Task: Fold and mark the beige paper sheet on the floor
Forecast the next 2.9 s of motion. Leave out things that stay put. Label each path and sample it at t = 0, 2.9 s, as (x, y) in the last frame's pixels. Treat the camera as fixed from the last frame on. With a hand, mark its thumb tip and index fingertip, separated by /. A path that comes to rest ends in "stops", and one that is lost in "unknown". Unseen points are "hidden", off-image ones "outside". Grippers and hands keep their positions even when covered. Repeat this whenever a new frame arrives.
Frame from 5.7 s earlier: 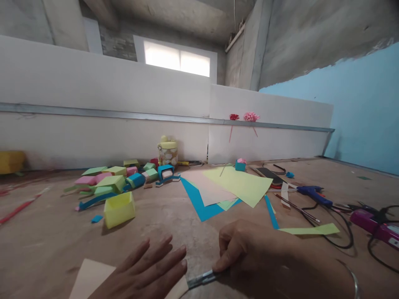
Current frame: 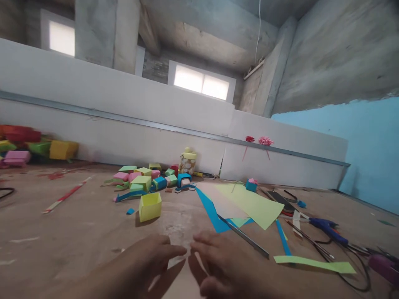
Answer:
metal craft knife: (244, 237) (237, 233)
right hand: outside/(188, 257) (254, 243)/(248, 238)

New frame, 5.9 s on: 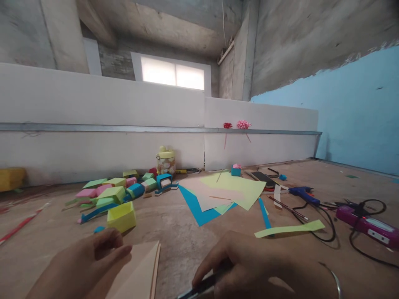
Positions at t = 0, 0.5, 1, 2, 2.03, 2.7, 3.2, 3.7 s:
metal craft knife: (199, 288) (203, 282) (200, 278) (205, 290) stops
right hand: outside/(193, 288) outside/(191, 285) (218, 278)/(200, 272) (235, 298)/(210, 286) (235, 298)/(210, 287) (234, 297)/(209, 286) (234, 298)/(208, 287) outside/(207, 289)

